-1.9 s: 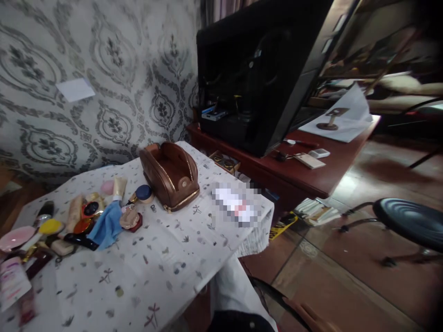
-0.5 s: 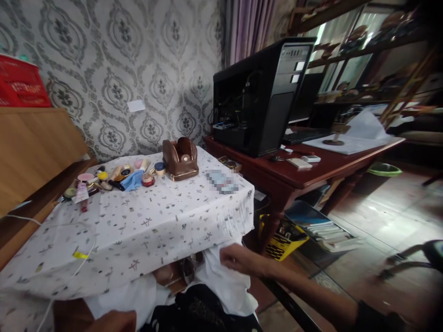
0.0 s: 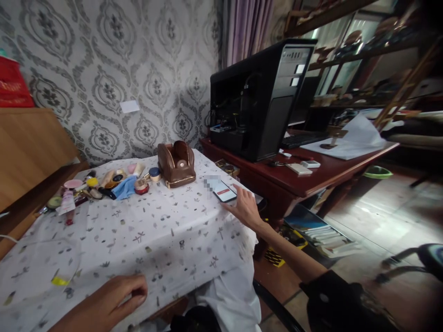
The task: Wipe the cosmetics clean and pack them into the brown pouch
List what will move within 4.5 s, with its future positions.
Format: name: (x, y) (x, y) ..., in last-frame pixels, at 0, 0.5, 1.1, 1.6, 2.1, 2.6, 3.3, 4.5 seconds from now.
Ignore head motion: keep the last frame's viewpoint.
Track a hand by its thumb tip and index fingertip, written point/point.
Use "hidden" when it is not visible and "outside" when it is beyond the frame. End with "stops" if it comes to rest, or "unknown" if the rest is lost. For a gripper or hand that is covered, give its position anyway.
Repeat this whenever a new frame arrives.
blue cleaning cloth: (125, 188) (125, 188) (125, 188) (125, 188) (125, 188) (109, 171) hidden (132, 185)
right hand: (224, 201)/(233, 186) (222, 195)/(230, 180) (192, 180)/(194, 169) (166, 166)/(170, 160) (166, 166)/(170, 158) (142, 191)/(143, 179) (142, 192)/(143, 183) (139, 191)/(140, 183)

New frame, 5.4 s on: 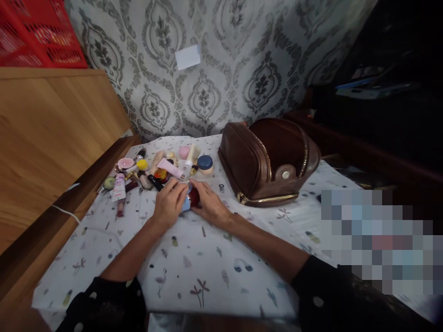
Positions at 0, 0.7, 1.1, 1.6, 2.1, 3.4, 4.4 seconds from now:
blue cleaning cloth: (186, 200) (185, 196) (181, 193) (180, 197) (186, 194) (196, 191) (189, 205)
red jar with metallic lid: (193, 196) (199, 192) (202, 191) (199, 194) (201, 192) (208, 196) (205, 186)
left hand: (187, 188)/(189, 190) (192, 201)/(194, 180) (188, 193)/(189, 181) (192, 194)/(187, 195) (200, 202)/(193, 178) (199, 206)/(206, 189) (190, 190)/(194, 184)
right hand: (194, 205)/(187, 179) (194, 202)/(192, 184) (191, 200)/(195, 190) (191, 207)/(196, 182) (200, 185)/(195, 186) (203, 184)/(201, 189) (199, 191)/(208, 179)

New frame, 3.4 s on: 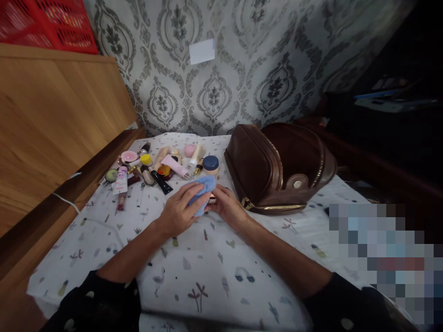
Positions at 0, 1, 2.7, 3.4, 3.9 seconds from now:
brown leather pouch: (280, 168) (280, 168) (280, 168) (277, 176) (268, 172)
blue cleaning cloth: (204, 193) (196, 207) (191, 197) (231, 171) (225, 169)
red jar with metallic lid: (213, 198) (209, 187) (260, 153) (283, 129) hidden
left hand: (204, 208)/(213, 192) (195, 190)/(199, 184) (222, 161)/(214, 156) (244, 150)/(250, 148) (236, 147)/(242, 146)
right hand: (209, 186)/(206, 190) (204, 192)/(214, 181) (250, 172)/(261, 139) (276, 136)/(281, 124) (238, 151)/(242, 146)

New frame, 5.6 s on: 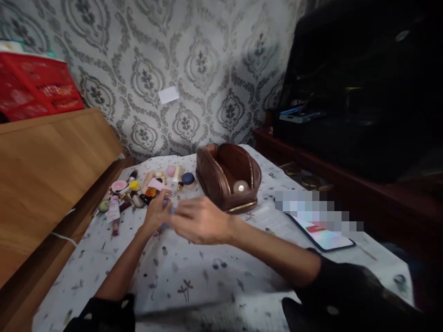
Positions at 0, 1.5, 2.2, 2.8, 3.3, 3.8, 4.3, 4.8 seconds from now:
blue cleaning cloth: hidden (168, 209) (169, 233) (172, 219) stops
cream jar with navy lid: (188, 181) (186, 211) (182, 220) (184, 216) (183, 215) (182, 215) (182, 217) (185, 221)
right hand: (176, 217)/(158, 211) (182, 220)/(185, 204) (188, 225)/(176, 213) (179, 214)/(182, 218) (177, 225)/(183, 207) (183, 211)/(180, 208) (183, 208)/(181, 213) (184, 207)/(177, 226)

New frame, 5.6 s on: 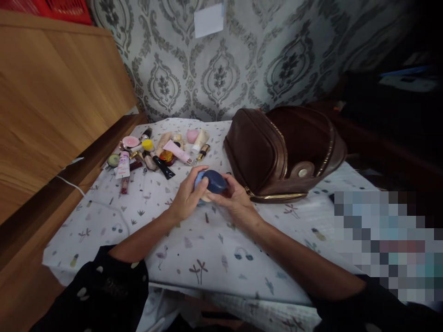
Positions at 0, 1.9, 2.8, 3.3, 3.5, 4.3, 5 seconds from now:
blue cleaning cloth: (199, 183) (247, 191) (212, 208) (205, 197) (198, 151) (194, 169) (189, 190)
cream jar with navy lid: (214, 184) (335, 158) (243, 189) (232, 186) (223, 182) (221, 178) hidden
pale yellow tube with white cap: (200, 141) (200, 141) (200, 141) (200, 141) (200, 141) (207, 156) (218, 179)
left hand: (205, 177)/(208, 169) (256, 138)/(260, 162) (229, 171)/(226, 195) (219, 166)/(215, 179) (205, 151)/(204, 156) unknown
right hand: (207, 194)/(213, 177) (283, 176)/(317, 130) (231, 199)/(238, 171) (225, 195)/(227, 170) (217, 191)/(218, 168) (217, 188)/(219, 165) (225, 185)/(220, 182)

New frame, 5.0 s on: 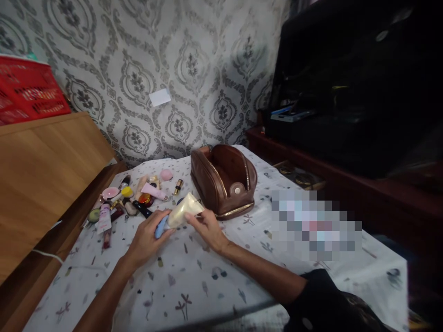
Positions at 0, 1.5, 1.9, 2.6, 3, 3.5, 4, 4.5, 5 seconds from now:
blue cleaning cloth: (161, 227) (148, 216) (176, 226) (171, 223) (159, 209) (164, 219) (143, 207) (160, 219) (164, 225)
pale yellow tube with white cap: (183, 211) (174, 212) (174, 204) (169, 207) (176, 224) (182, 224) (174, 215) (172, 225) (170, 210)
left hand: (171, 227)/(171, 214) (154, 217)/(157, 211) (175, 233)/(180, 212) (163, 228)/(171, 218) (158, 217)/(164, 207) (161, 224)/(166, 215) (143, 212)/(148, 203) (157, 215)/(159, 218) (148, 207)/(163, 206)
right hand: (184, 216)/(185, 213) (175, 216)/(172, 215) (176, 221)/(172, 219) (171, 233)/(171, 224) (172, 240)/(171, 221) (176, 233)/(174, 214) (178, 227)/(178, 207) (173, 234)/(179, 212) (178, 218)/(182, 214)

